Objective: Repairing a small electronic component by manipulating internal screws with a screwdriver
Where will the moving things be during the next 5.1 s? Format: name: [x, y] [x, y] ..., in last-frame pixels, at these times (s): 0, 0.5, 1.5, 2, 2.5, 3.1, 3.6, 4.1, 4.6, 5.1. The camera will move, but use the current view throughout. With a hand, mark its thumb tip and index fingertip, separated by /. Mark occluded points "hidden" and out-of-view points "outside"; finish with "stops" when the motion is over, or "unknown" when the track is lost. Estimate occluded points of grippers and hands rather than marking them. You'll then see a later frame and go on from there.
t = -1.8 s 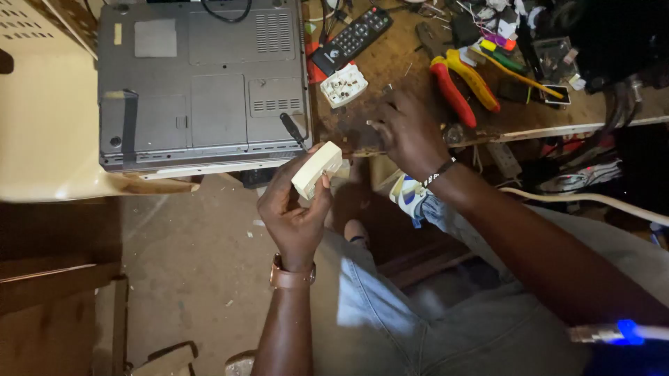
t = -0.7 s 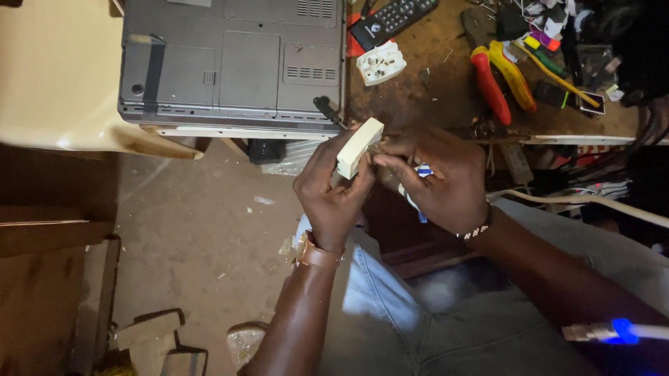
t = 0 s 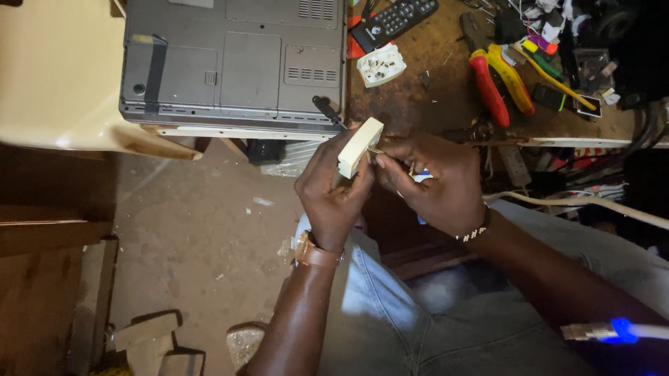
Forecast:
small black-handled screwdriver: [331, 114] [333, 114] [335, 115] [345, 114] [351, 112] [357, 114] [351, 111] stops
left hand: [365, 150]/[357, 132] [370, 153]/[364, 134] [367, 152]/[361, 132] [367, 152]/[361, 128] [368, 151]/[364, 130] [374, 152]/[372, 132] [373, 153]/[365, 131] [372, 155]/[358, 133] stops
right hand: [381, 153]/[376, 148] [380, 151]/[383, 158] [376, 162]/[379, 149] [390, 150]/[381, 153] [390, 153]/[382, 154] [392, 152]/[395, 155] [391, 154]/[394, 151] [391, 154]/[395, 149] [388, 150]/[391, 155] [392, 155]/[387, 159]

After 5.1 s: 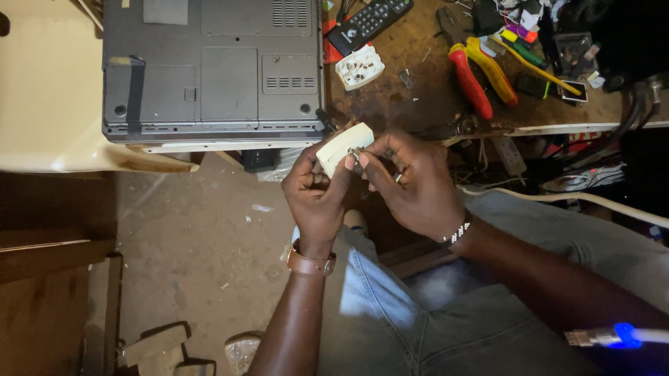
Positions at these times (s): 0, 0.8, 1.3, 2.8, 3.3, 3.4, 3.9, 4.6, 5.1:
cream plug adapter housing: [345, 147] [344, 149] [347, 150] [339, 149] [342, 148] [342, 148] [344, 150] [349, 151] [360, 170]
small black-handled screwdriver: [326, 121] [313, 119] [311, 124] [301, 125] [304, 125] [304, 125] [306, 126] [312, 124] [361, 128]
small brass plug pin: [358, 155] [356, 154] [358, 155] [356, 156] [357, 156] [357, 154] [358, 156] [364, 157] [364, 183]
left hand: [349, 160]/[335, 140] [352, 158]/[336, 134] [349, 160]/[336, 137] [342, 153]/[326, 133] [348, 156]/[332, 136] [346, 155]/[332, 137] [347, 156]/[334, 137] [353, 161]/[338, 142] [361, 178]/[357, 162]
right hand: [369, 158]/[364, 162] [362, 158]/[364, 161] [364, 152]/[365, 159] [361, 167]/[361, 152] [364, 157]/[357, 146] [369, 161]/[360, 154] [369, 157]/[364, 152] [372, 156]/[365, 152] [404, 124]/[379, 101]

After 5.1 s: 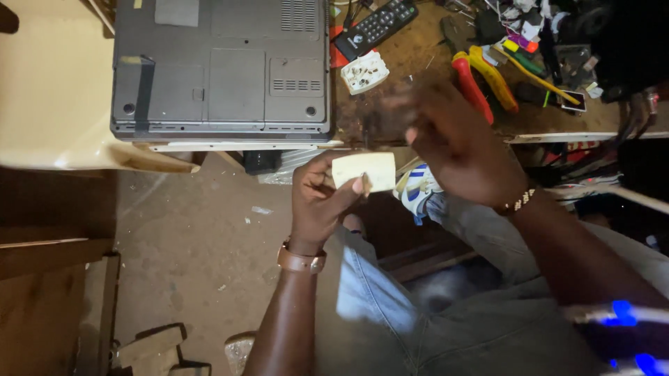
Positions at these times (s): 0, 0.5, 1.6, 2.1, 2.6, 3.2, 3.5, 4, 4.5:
cream plug adapter housing: [364, 171] [356, 181] [340, 161] [341, 157] [335, 157] [330, 160] [333, 158] [337, 163] [320, 163]
small black-handled screwdriver: [366, 131] [381, 163] [371, 177] [371, 171] [379, 170] [382, 171] [373, 169] [387, 169] [379, 166]
small brass plug pin: [367, 184] [340, 185] [332, 152] [331, 150] [321, 151] [320, 154] [320, 156] [319, 159] [305, 158]
left hand: [365, 179]/[360, 163] [347, 182]/[366, 161] [309, 152]/[330, 148] [324, 149]/[329, 147] [318, 153]/[325, 147] [312, 157]/[320, 150] [314, 157]/[323, 153] [317, 166]/[325, 160] [301, 165]/[311, 154]
right hand: [408, 127]/[385, 104] [397, 171]/[364, 148] [389, 195]/[371, 178] [383, 188]/[358, 159] [375, 171]/[368, 167] [376, 173]/[367, 160] [378, 179]/[362, 166] [390, 153]/[380, 159] [378, 171]/[374, 162]

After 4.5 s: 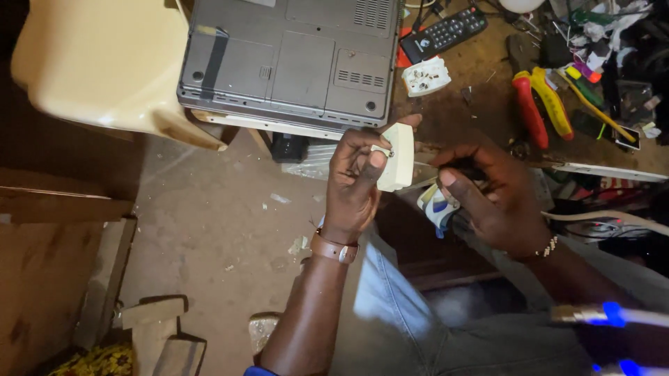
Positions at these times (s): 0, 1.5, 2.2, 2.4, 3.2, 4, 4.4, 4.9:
cream plug adapter housing: [395, 158] [404, 161] [391, 167] [382, 166] [405, 157] [400, 157] stops
small black-handled screwdriver: [444, 170] [454, 178] [449, 177] [465, 180] [464, 171] [458, 166] stops
left hand: [379, 156]/[384, 148] [386, 163]/[390, 154] [372, 163]/[380, 150] [368, 165]/[368, 152] [388, 157]/[391, 154] [385, 158]/[387, 152] stops
right hand: [445, 175]/[438, 166] [435, 182]/[437, 167] [450, 193]/[446, 178] [446, 192]/[459, 160] [483, 166]/[450, 151] [447, 173]/[443, 162] stops

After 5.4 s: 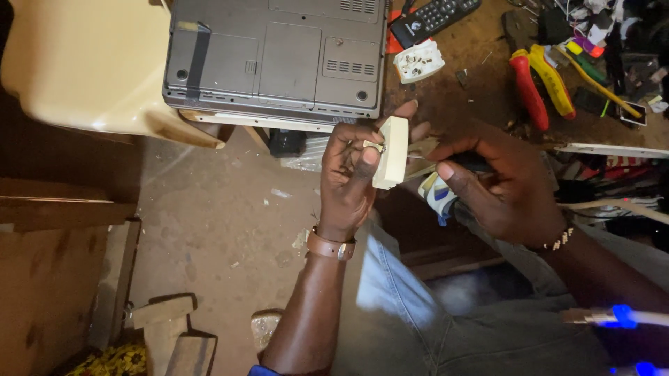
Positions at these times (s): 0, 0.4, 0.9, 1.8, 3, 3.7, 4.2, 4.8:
cream plug adapter housing: [391, 153] [392, 150] [403, 149] [403, 150] [391, 150] [404, 158] [403, 158] [397, 158]
small black-handled screwdriver: [455, 161] [442, 169] [444, 161] [456, 166] [450, 168] [454, 169] [442, 160] [440, 162]
small brass plug pin: [373, 146] [372, 142] [385, 140] [386, 143] [375, 143] hidden hidden hidden
left hand: [371, 156]/[376, 146] [372, 151]/[380, 142] [385, 146]/[387, 141] [385, 149]/[387, 143] [374, 148]/[374, 143] [390, 163]/[399, 143] [393, 151]/[415, 142] [381, 142]/[403, 141]
right hand: [443, 168]/[436, 159] [432, 173]/[418, 165] [438, 166]/[433, 141] [452, 159]/[435, 142] [438, 169]/[439, 149] [435, 173]/[437, 158] [447, 167]/[437, 148] [437, 166]/[431, 153]

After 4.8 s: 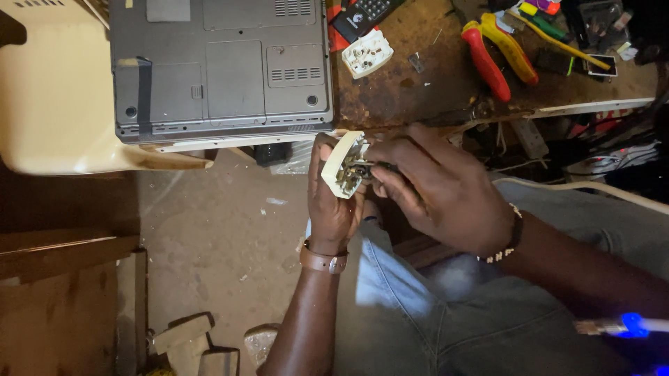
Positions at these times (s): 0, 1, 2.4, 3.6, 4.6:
cream plug adapter housing: [346, 164] [350, 162] [352, 163] [347, 163] [359, 171]
left hand: [325, 151]/[350, 145] [330, 155]/[344, 148] [329, 159]/[348, 148] [360, 175]/[321, 156] [332, 172]/[352, 169]
right hand: [378, 169]/[370, 157] [363, 193]/[368, 157] [384, 159]/[377, 155] [380, 174]/[374, 149] [365, 206]/[348, 134]

